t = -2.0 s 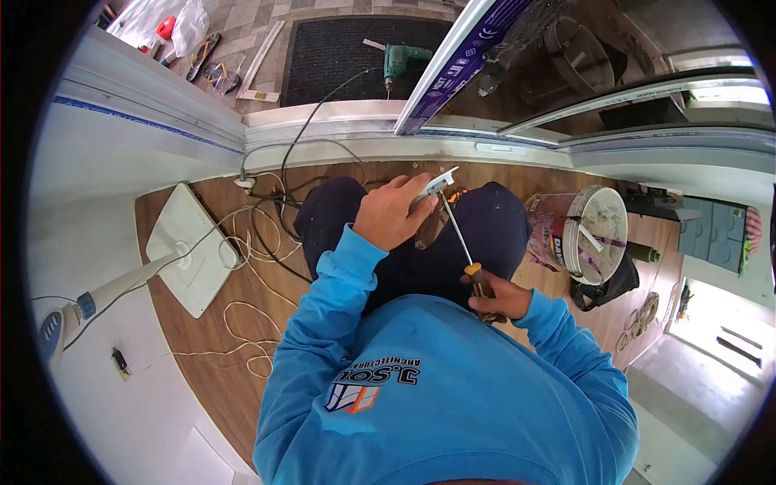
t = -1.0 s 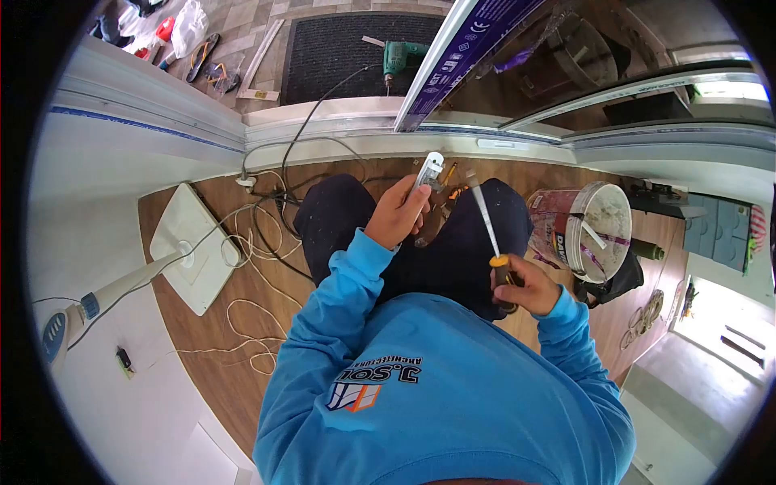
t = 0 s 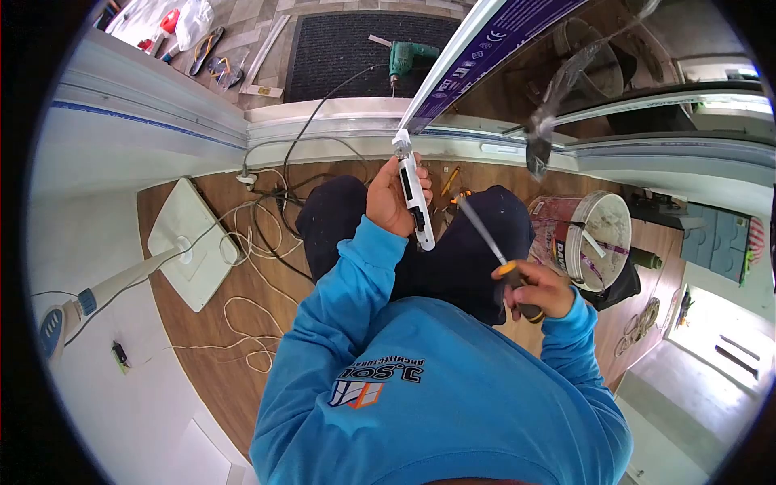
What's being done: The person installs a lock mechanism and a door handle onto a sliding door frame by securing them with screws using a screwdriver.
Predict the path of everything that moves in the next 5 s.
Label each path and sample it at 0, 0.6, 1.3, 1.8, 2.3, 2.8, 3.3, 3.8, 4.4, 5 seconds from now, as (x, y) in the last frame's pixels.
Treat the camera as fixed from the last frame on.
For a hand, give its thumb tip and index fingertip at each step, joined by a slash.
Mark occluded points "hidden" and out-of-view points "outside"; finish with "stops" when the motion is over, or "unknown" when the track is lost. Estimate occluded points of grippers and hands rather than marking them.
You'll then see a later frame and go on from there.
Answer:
yellow and black screwdriver: (504, 268) (421, 218) hidden hidden hidden hidden hidden hidden hidden hidden
white door lock handle: (413, 190) (411, 248) hidden hidden hidden hidden hidden hidden hidden hidden
left hand: (394, 158)/(419, 157) (404, 202)/(431, 200) unknown
right hand: (514, 295)/(499, 277) (432, 220)/(417, 194) unknown

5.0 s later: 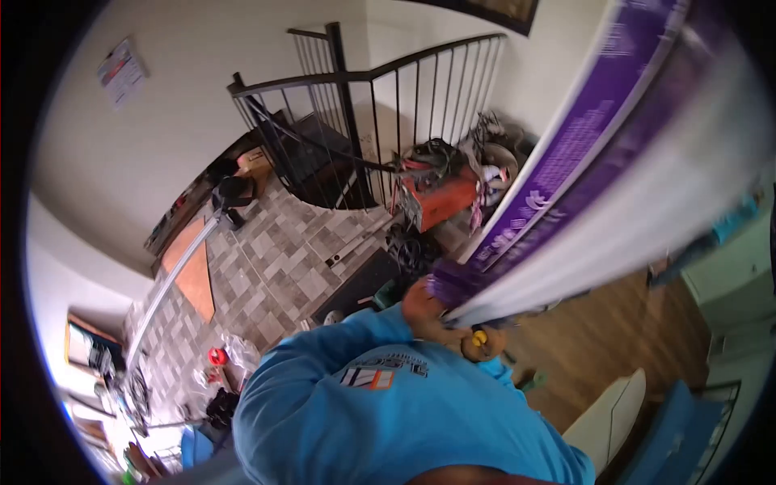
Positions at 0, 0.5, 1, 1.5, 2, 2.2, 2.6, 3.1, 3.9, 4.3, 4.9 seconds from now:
yellow and black screwdriver: (480, 338) (460, 346) (448, 340) (441, 345) (433, 340) (436, 345) (442, 366) (450, 392) (430, 351) (415, 352) (425, 347)
left hand: (461, 331)/(468, 294) (384, 306)/(387, 291) (324, 273)/(325, 275) (407, 289)/(410, 300) (426, 279)/(422, 287) (426, 284)/(416, 289) (446, 296)/(445, 322) (459, 295)/(459, 319) (452, 305)/(473, 325) (459, 307)/(466, 321) (463, 310)/(466, 325)
right hand: (462, 327)/(480, 320) (446, 330)/(455, 331) (440, 318)/(457, 321) (434, 314)/(465, 326) (452, 350)/(466, 334) (454, 353)/(466, 335) (465, 340)/(463, 327) (459, 376)/(465, 375) (444, 329)/(453, 338) (426, 332)/(440, 341) (436, 326)/(442, 336)

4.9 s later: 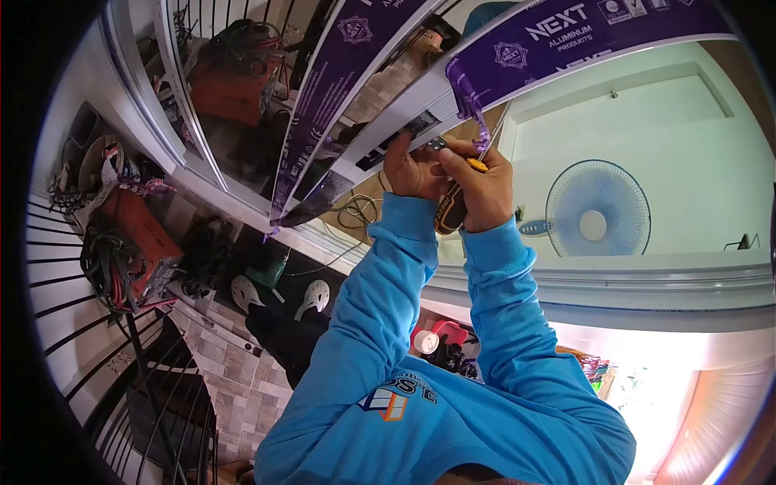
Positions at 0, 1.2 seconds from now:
yellow and black screwdriver: (477, 165) (465, 141)
right hand: (444, 156)/(447, 149) (433, 140)/(441, 118)

